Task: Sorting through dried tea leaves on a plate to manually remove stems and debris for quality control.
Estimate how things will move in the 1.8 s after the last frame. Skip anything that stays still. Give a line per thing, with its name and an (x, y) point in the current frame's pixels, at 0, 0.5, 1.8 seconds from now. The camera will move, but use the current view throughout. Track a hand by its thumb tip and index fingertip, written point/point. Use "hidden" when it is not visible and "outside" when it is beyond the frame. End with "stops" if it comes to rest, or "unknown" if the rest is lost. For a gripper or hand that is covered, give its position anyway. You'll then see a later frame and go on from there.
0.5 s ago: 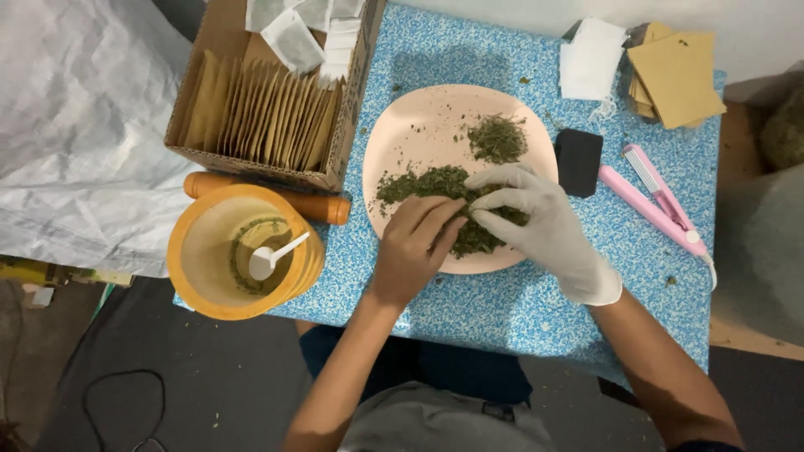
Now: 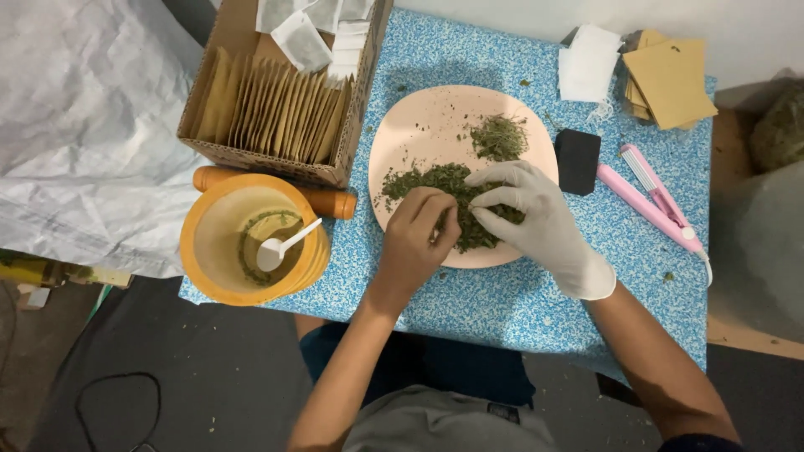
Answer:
small dried tea stem: (469, 196) (514, 120) hidden
left hand: (452, 204)/(459, 209) (461, 205)/(458, 215) (420, 208)/(447, 194)
right hand: (472, 209)/(472, 205) (516, 139)/(518, 139) (457, 227)/(463, 224)

